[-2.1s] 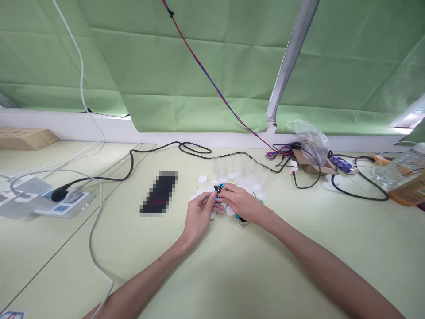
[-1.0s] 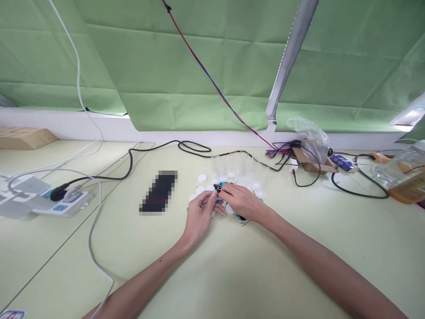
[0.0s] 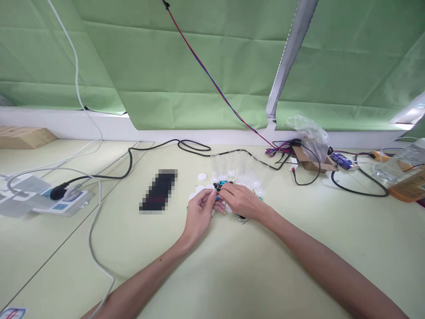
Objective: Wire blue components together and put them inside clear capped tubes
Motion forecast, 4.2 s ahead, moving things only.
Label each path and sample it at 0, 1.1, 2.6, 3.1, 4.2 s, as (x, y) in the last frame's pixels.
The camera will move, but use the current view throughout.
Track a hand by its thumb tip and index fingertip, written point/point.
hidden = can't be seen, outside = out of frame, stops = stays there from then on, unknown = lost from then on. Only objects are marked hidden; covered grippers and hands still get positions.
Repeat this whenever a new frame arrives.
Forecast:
small blue component: (218, 199) (213, 193) (211, 192) (213, 193) (216, 195)
left hand: (218, 191)/(221, 194) (213, 188)/(215, 190) (210, 186)/(214, 190) (213, 188)/(216, 193) (216, 189)/(217, 194)
right hand: (223, 195)/(224, 200) (225, 191)/(224, 197) (256, 210)/(256, 218) (250, 216)/(246, 224) (244, 225)/(238, 232)

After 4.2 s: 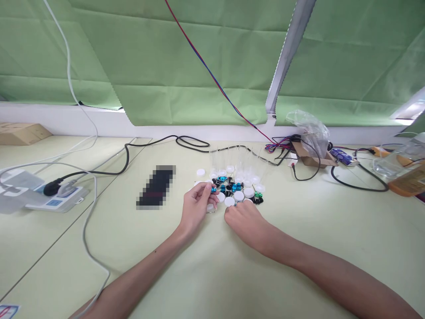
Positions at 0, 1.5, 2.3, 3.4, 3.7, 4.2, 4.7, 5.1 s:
small blue component: (214, 190) (214, 189) (212, 189) (218, 194) stops
left hand: (214, 184)/(215, 189) (215, 184)/(217, 189) (212, 183)/(214, 187) (219, 188)/(221, 193) (221, 189)/(223, 194) stops
right hand: (242, 220)/(237, 227) (241, 215)/(234, 219) (229, 213)/(224, 215) (234, 203)/(229, 202) (234, 200)/(231, 200) (235, 200)/(234, 200) stops

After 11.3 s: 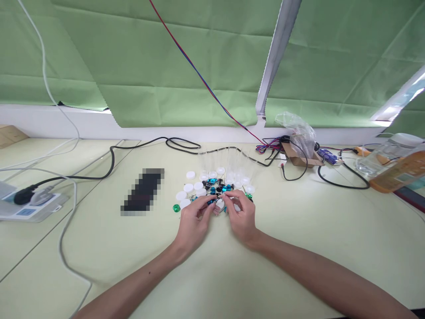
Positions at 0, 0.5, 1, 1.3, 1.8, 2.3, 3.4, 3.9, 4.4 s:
right hand: (226, 198)/(223, 196) (224, 201)/(221, 204) (224, 200)/(222, 205) (224, 199)/(223, 204) (222, 200)/(220, 201) (223, 199)/(220, 204) (222, 202)/(222, 201) (223, 199)/(225, 207) (225, 199)/(222, 202)

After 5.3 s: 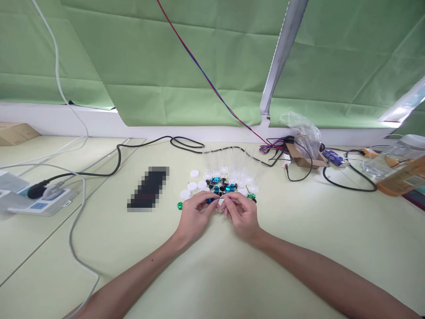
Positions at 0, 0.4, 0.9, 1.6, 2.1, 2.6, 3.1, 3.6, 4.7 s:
small blue component: (210, 201) (211, 203) (211, 201) (211, 201) (214, 200) (215, 198) (217, 191) (217, 196) (218, 197)
short thin wire: (221, 198) (221, 200) (220, 199) (220, 199) (223, 198) (226, 193) (227, 188) (227, 193) (228, 193)
left hand: (218, 201)/(221, 199) (219, 202)/(223, 203) (220, 202)/(221, 199) (221, 201)/(222, 200) (220, 199)/(225, 199) (221, 197)/(225, 196) (224, 190)/(228, 188) (223, 195)/(227, 194) (223, 197)/(227, 194)
right hand: (227, 201)/(222, 200) (226, 202)/(221, 202) (226, 200)/(221, 199) (222, 200)/(224, 200) (227, 194)/(228, 203) (230, 190)/(228, 192) (231, 192)/(229, 191) (232, 192)/(228, 189) (233, 191)/(233, 198)

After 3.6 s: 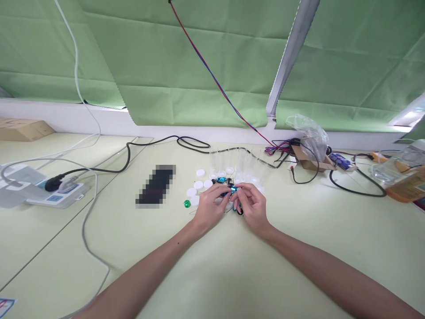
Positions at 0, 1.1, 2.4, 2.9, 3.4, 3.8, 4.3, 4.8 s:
right hand: (239, 191)/(235, 188) (239, 190)/(239, 197) (240, 191)/(237, 199) (239, 194)/(235, 201) (238, 194)/(240, 204) (240, 194)/(237, 201) (236, 199)/(230, 201) (237, 197)/(231, 198)

